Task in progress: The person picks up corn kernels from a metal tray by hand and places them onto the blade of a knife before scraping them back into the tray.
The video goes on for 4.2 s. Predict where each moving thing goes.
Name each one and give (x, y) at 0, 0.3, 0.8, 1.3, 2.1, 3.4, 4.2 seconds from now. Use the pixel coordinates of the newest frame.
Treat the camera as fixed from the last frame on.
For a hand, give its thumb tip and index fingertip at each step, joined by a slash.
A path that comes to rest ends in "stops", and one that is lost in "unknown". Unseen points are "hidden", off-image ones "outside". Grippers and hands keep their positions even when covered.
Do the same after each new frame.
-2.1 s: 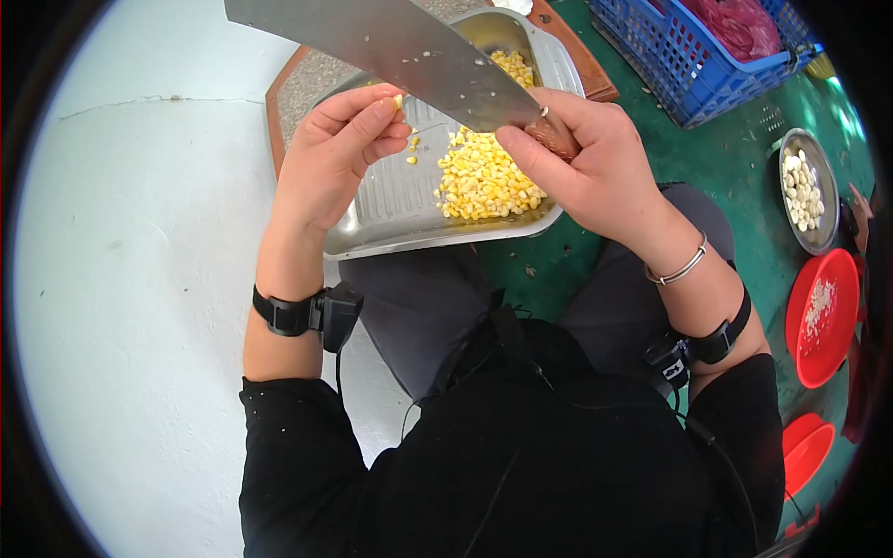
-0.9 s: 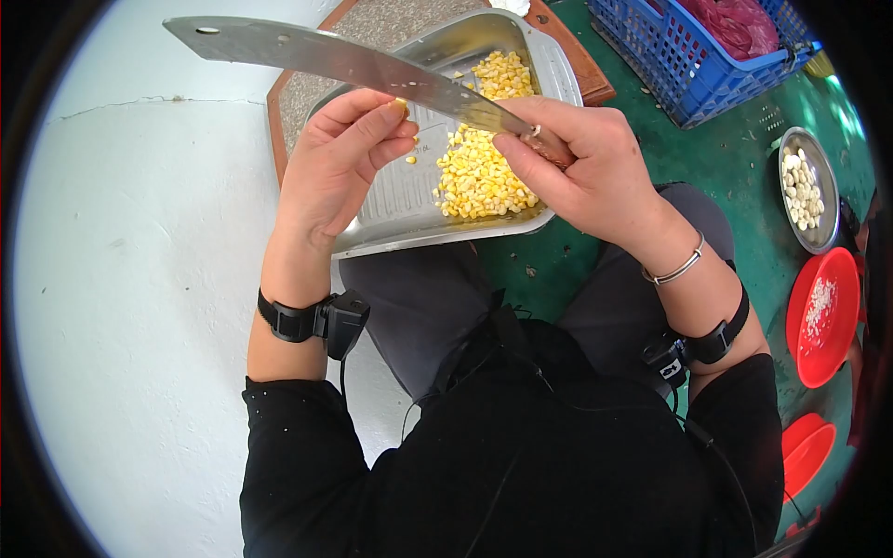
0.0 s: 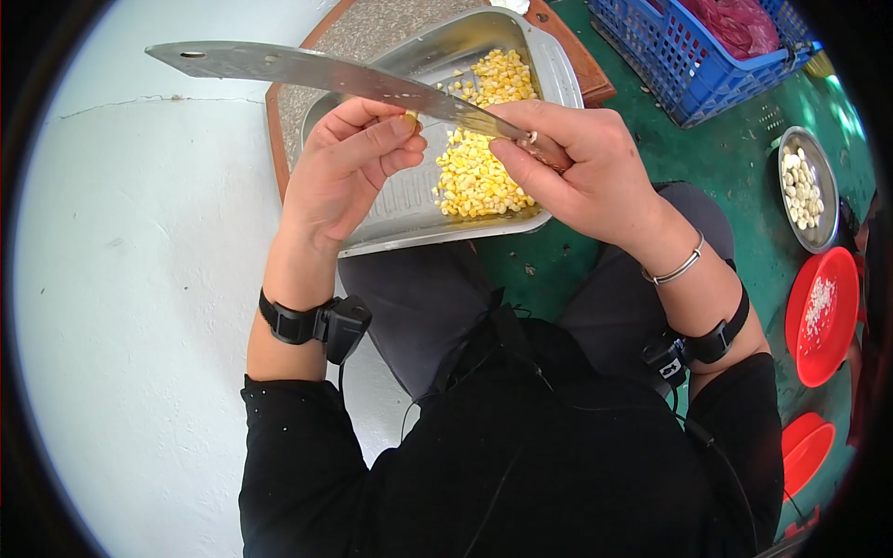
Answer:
large steel cleaver: (398, 92) (397, 98) (413, 72) (406, 76) (404, 87) (428, 58) (432, 59)
yellow corn kernel: (410, 119) (424, 131) hidden hidden hidden hidden hidden
yellow corn kernel: hidden hidden (408, 149) (428, 133) (423, 124) hidden hidden
left hand: (391, 123)/(405, 109) (418, 141)/(431, 117) (399, 158)/(395, 148) (420, 137)/(421, 129) (405, 129)/(417, 117) (422, 141)/(424, 139) (351, 146)/(348, 125)
right hand: (508, 152)/(489, 122) (505, 158)/(486, 129) (509, 145)/(501, 112) (505, 146)/(496, 116) (506, 152)/(494, 122) (514, 135)/(504, 104) (516, 134)/(503, 105)

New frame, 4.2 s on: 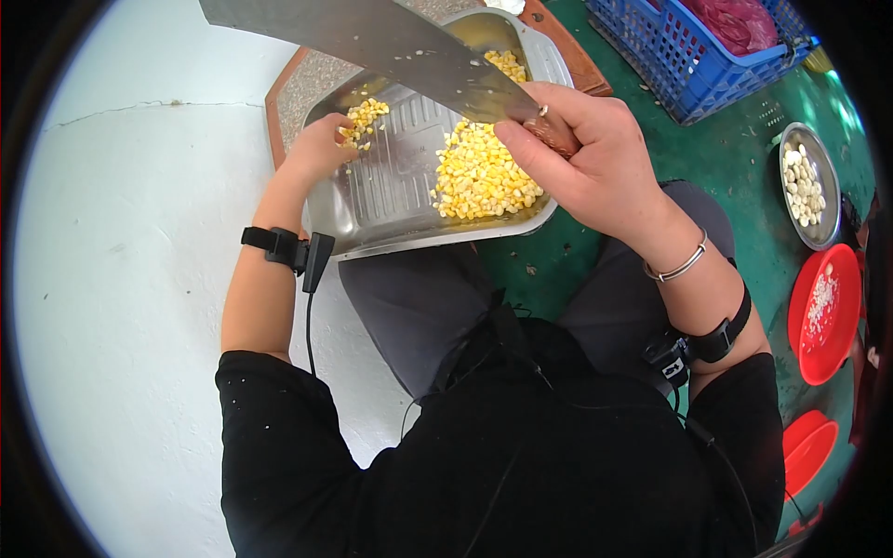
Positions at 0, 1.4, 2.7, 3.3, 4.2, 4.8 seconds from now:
large steel cleaver: (424, 59) (408, 71) (394, 110) (404, 72) stops
yellow corn kernel: hidden (394, 146) (442, 145) hidden hidden hidden
yellow corn kernel: hidden hidden hidden hidden (436, 141) (422, 120)
left hand: (349, 148)/(346, 127) (390, 153)/(388, 149) (425, 147)/(443, 121) (413, 166)/(409, 157) (428, 150)/(427, 137) (420, 127)/(421, 113)
right hand: (512, 133)/(498, 104) (505, 140)/(493, 112) (499, 157)/(481, 128) (506, 142)/(496, 114) unknown

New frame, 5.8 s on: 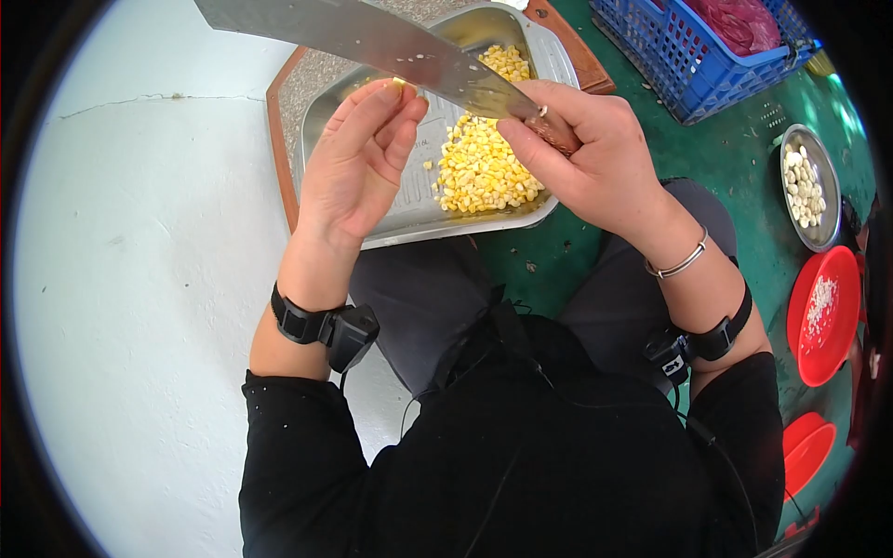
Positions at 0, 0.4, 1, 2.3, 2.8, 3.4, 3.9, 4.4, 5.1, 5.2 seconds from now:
large steel cleaver: (421, 59) (418, 56) (436, 48) (404, 79) (401, 84) (400, 107) (403, 90) (406, 94) (409, 75) (409, 72)
yellow corn kernel: hidden hidden hidden (404, 106) (415, 117) (430, 129) (433, 118) (434, 113) (408, 95) (408, 94)
left hand: (376, 93)/(394, 83) (391, 99)/(405, 95) (403, 135)/(407, 120) (386, 115)/(398, 97) (394, 119)/(405, 100) (419, 136)/(432, 111) (423, 132)/(437, 105) (428, 126)/(437, 95) (394, 98)/(403, 69) (394, 99)/(404, 71)
right hand: (512, 130)/(504, 99) (511, 131)/(501, 99) (513, 124)/(504, 94) (503, 142)/(491, 113) (505, 146)/(488, 114) (502, 154)/(481, 127) (505, 148)/(488, 121) (509, 143)/(489, 117) (507, 137)/(496, 110) (508, 135)/(496, 110)

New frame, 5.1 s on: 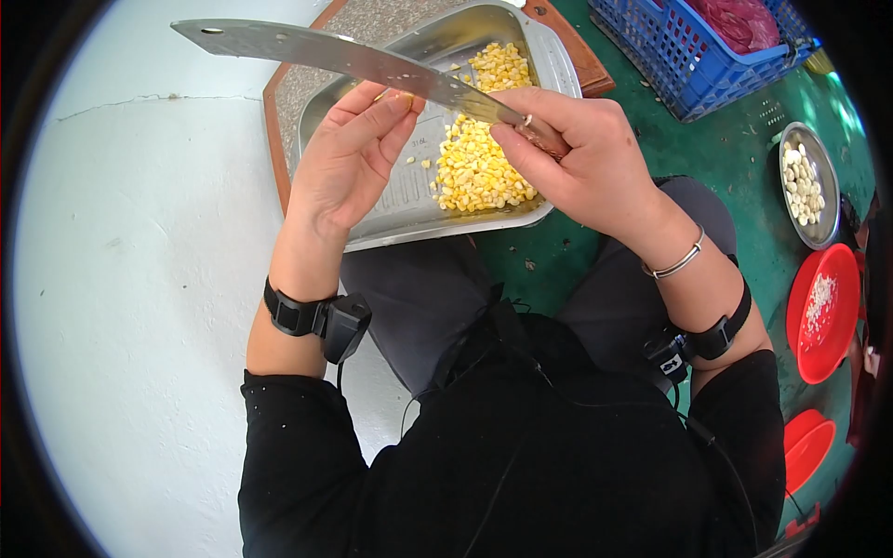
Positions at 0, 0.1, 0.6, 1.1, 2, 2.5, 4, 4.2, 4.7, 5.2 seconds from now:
large steel cleaver: (406, 75) (406, 73) (404, 79) (405, 96) (406, 118) (459, 73) outside (450, 3) (366, 58) (333, 135)
yellow corn kernel: (405, 95) (405, 94) (422, 103) (446, 128) hidden hidden hidden hidden hidden hidden
left hand: (391, 99)/(400, 69) (391, 100)/(401, 70) (404, 104)/(416, 82) (443, 136)/(442, 124) (446, 149)/(465, 137) (341, 115)/(382, 100) (367, 187)/(365, 175) (372, 196)/(372, 184) (325, 134)/(325, 118) (312, 145)/(313, 133)
right hand: (505, 138)/(494, 111) (507, 136)/(494, 111) (508, 137)/(491, 109) (507, 145)/(482, 116) (507, 159)/(486, 130) (495, 130)/(511, 137) (502, 50)/(533, 80) (484, 52)/(517, 82) (435, 144)/(427, 122) (439, 177)/(380, 141)

